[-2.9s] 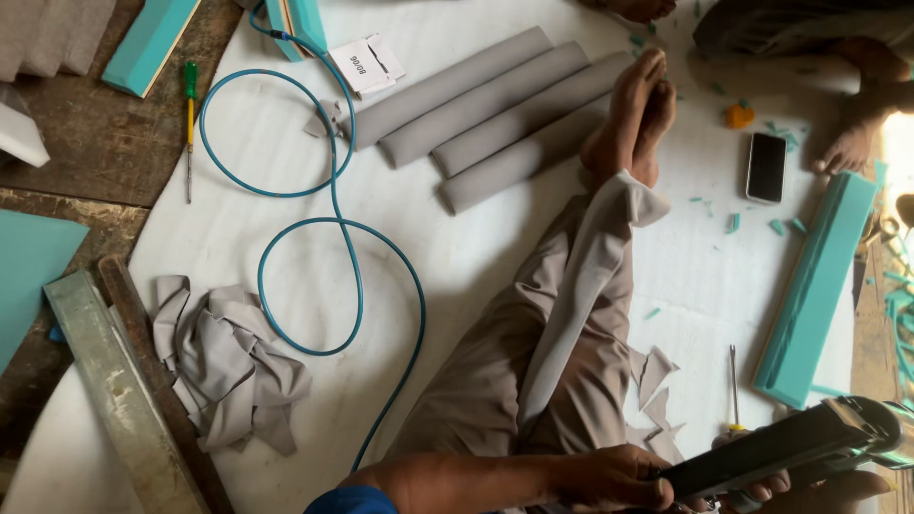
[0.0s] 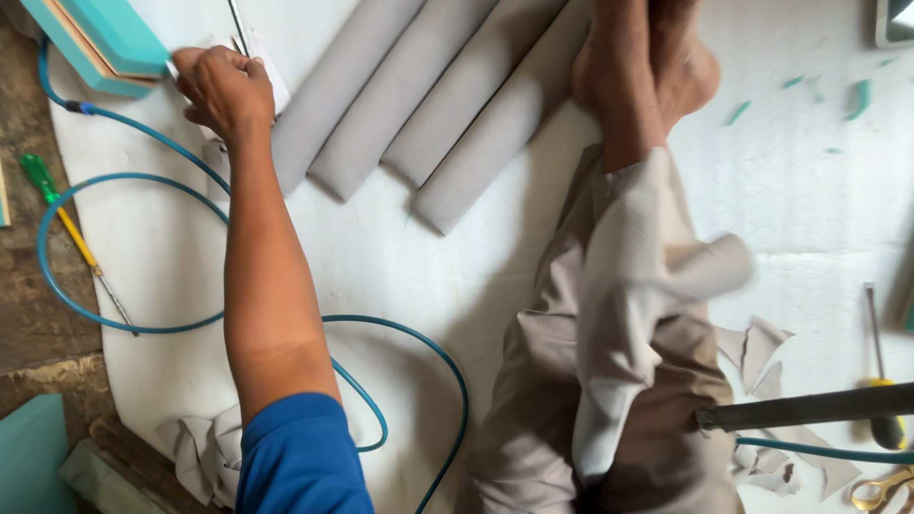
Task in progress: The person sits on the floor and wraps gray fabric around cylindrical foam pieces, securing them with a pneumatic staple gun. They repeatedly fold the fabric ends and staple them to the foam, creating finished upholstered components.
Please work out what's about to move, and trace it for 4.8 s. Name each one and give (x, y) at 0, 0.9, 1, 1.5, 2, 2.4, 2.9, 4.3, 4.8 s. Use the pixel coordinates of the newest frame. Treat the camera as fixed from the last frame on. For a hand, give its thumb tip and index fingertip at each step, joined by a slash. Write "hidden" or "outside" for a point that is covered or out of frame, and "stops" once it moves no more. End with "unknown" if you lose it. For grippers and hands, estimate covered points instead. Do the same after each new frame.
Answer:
pneumatic staple gun: (835, 407) (913, 427) outside (883, 416) (899, 410) outside (910, 445) (797, 312) (797, 312)
foam board with loose gray fabric cover: (628, 307) (628, 307) (628, 307) (628, 307) (628, 307) (628, 307) (628, 307) (770, 417) outside
left hand: (254, 69)/(247, 74) outside outside outside outside (693, 464)/(723, 464) (670, 448)/(757, 433) (812, 413)/(876, 370) outside
right hand: outside outside outside outside outside outside outside/(904, 462) outside/(879, 314) outside

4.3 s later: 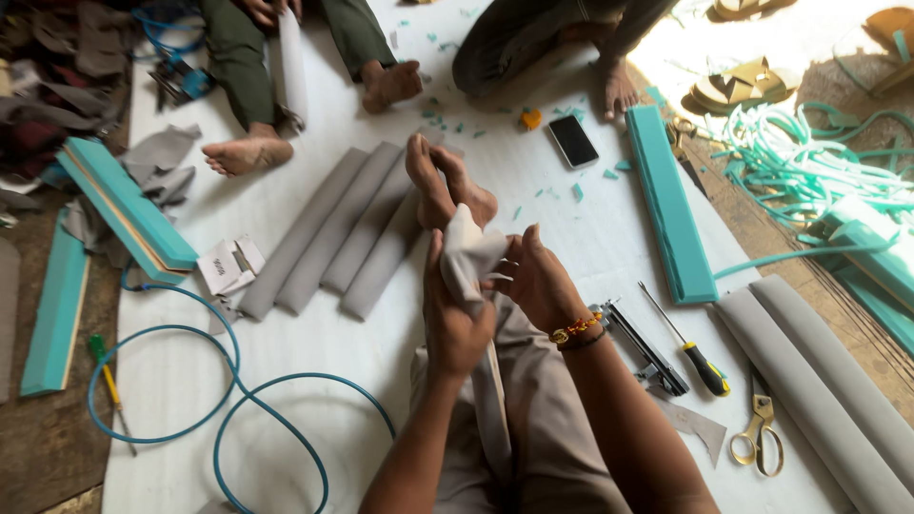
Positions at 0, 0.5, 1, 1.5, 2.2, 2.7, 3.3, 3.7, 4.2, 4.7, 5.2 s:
pneumatic staple gun: (636, 347) (636, 347) (636, 347) (636, 347) (636, 347) (636, 347) (636, 347) (592, 301) (609, 312) (555, 353) (541, 355)
foam board with loose gray fabric cover: (478, 314) (517, 357) (494, 379) (482, 386) (466, 376) (440, 369) (433, 368) (449, 357) (442, 357) (439, 339) (444, 336)
left hand: (479, 295)/(436, 241) (527, 400)/(474, 360) (498, 409)/(442, 363) (493, 431)/(450, 381) (480, 413)/(448, 369) (475, 396)/(438, 348) (451, 376)/(398, 341) (455, 378)/(399, 337) (440, 346)/(393, 302) (437, 333)/(394, 284) (448, 337)/(393, 289)
right hand: (536, 232)/(492, 248) (556, 344)/(561, 325) (523, 389)/(536, 345) (554, 413)/(550, 391) (489, 390)/(483, 381) (464, 380)/(464, 374) (480, 377)/(484, 352) (591, 326)/(619, 322) (606, 326)/(612, 317) (578, 387)/(563, 365) (556, 382)/(548, 356)

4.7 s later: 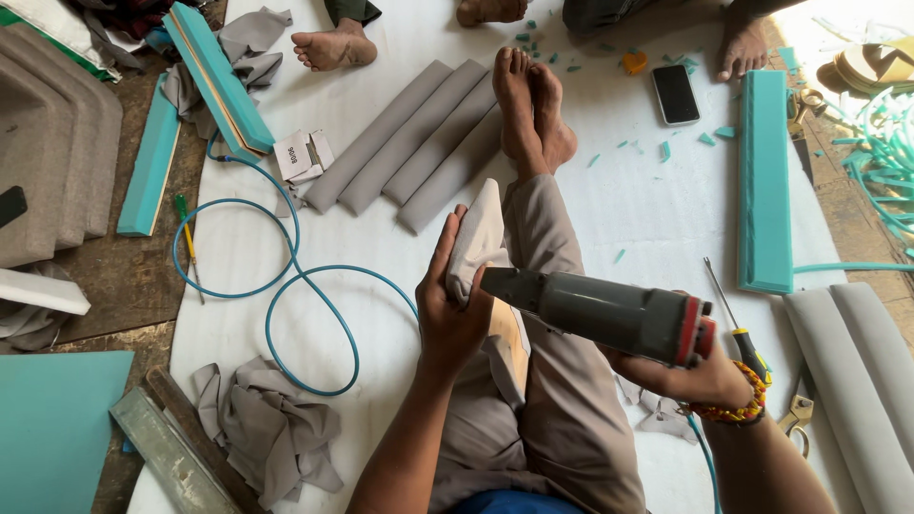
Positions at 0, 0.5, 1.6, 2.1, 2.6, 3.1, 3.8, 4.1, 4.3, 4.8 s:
pneumatic staple gun: (600, 314) (581, 306) (650, 351) stops
foam board with loose gray fabric cover: (486, 278) (491, 276) (460, 335) (453, 344) (452, 350) (452, 343) (447, 352) (449, 353) (447, 359) (447, 374)
left hand: (485, 271)/(453, 215) (494, 276)/(451, 219) (439, 354)/(433, 267) (442, 343)/(406, 289) (437, 348)/(417, 276) (437, 354)/(414, 271) (425, 381)/(413, 281) (414, 335)/(403, 291) (415, 365)/(413, 311) (437, 398)/(418, 354)
right hand: (618, 363)/(607, 336) (595, 350)/(593, 323) (576, 286)/(568, 260) (443, 295)/(453, 262) (440, 299)/(454, 322) (482, 300)/(498, 338) (436, 383)/(435, 407) (456, 377)/(452, 405) (467, 383)/(464, 412) (438, 418)/(432, 432)

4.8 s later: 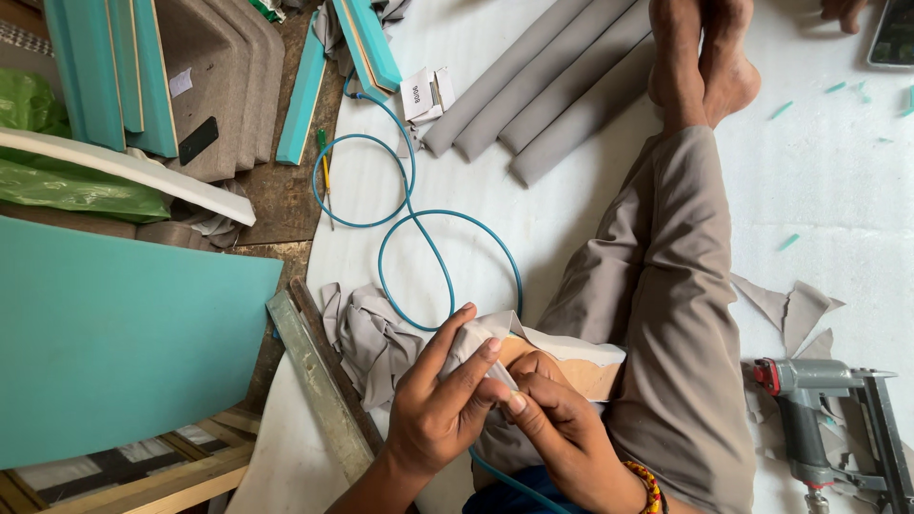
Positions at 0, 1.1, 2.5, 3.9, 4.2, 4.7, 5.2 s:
pneumatic staple gun: (825, 414) (824, 416) (674, 392) (804, 457) (804, 457) (804, 457) (871, 446)
foam board with loose gray fabric cover: (528, 360) (521, 365) (518, 363) (524, 373) (527, 363) (539, 338) (536, 341)
left hand: (512, 387)/(498, 335) (513, 366)/(503, 335) (514, 356)/(504, 351) (532, 403)/(509, 318) (541, 394)/(517, 313) (532, 323)/(504, 288) (543, 327)/(509, 287)
right hand: (511, 402)/(504, 413) (766, 421)/(817, 437) (685, 469)/(704, 441) (540, 381)/(551, 371) (548, 362)/(556, 354) (651, 367)/(659, 359) (814, 480)/(872, 486)

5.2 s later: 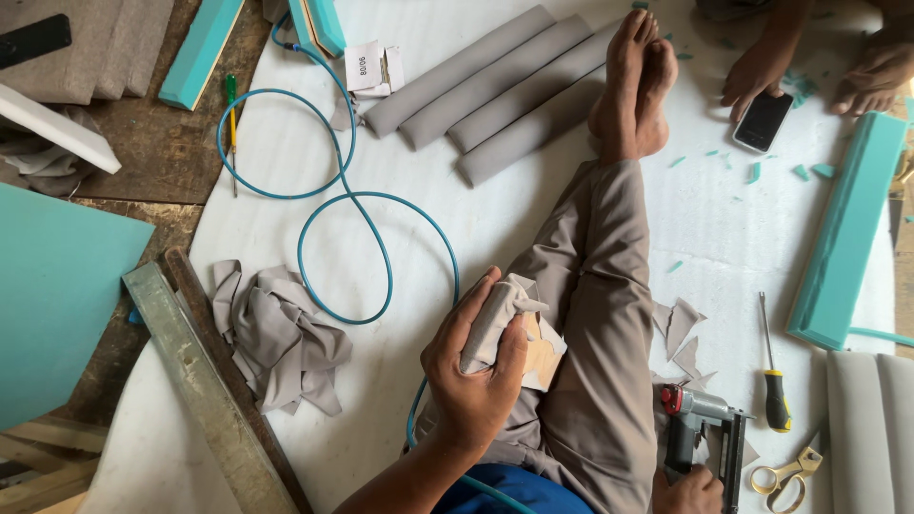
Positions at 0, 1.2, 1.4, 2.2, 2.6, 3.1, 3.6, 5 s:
pneumatic staple gun: (703, 431) (644, 372) (633, 373) (731, 449) (725, 455) (711, 474) (711, 474) (761, 418)
foam board with loose gray fabric cover: (511, 331) (500, 331) (499, 332) (516, 357) (519, 361) (511, 360) (507, 335) (515, 329)
left hand: (516, 318)/(490, 275) (507, 321)/(486, 272) (506, 325)/(485, 275) (531, 417)/(483, 300) (500, 400)/(477, 314) (486, 392)/(483, 324) (504, 351)/(485, 295) (524, 347)/(499, 290)
right hand: (661, 462)/(699, 462) (685, 382)/(645, 377) (653, 413)/(630, 382) (704, 459)/(734, 443) (655, 402)/(671, 383) (535, 379)/(524, 369) (522, 364)/(520, 355) (723, 469)/(733, 424)

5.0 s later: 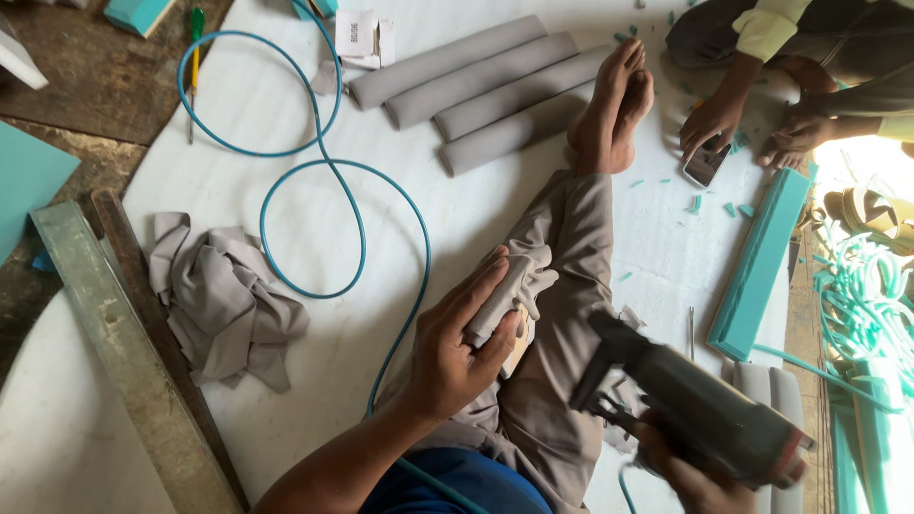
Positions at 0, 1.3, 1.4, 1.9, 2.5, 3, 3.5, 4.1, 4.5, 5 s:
pneumatic staple gun: (685, 404) (649, 434) (619, 449) (642, 469) stops
foam board with loose gray fabric cover: (511, 300) (554, 281) (577, 276) (575, 288) (468, 210) (455, 205) (685, 257) (593, 292) (574, 282) (589, 317)
left hand: (516, 318)/(502, 259) (584, 263)/(568, 193) (619, 278)/(604, 186) (584, 306)/(583, 229) (524, 223)/(549, 169) (490, 158)/(527, 110) (514, 238)/(545, 252) (577, 321)/(581, 266) (572, 307)/(593, 277) (601, 345)/(639, 276)
right hand: (650, 447)/(662, 409) (620, 445)/(657, 432) (591, 453)/(630, 439) (621, 392)/(628, 383) (497, 332)/(514, 288) (499, 354)/(528, 312) (895, 306)/outside (635, 311)/(675, 231) (606, 307)/(671, 258) (634, 365)/(613, 334)

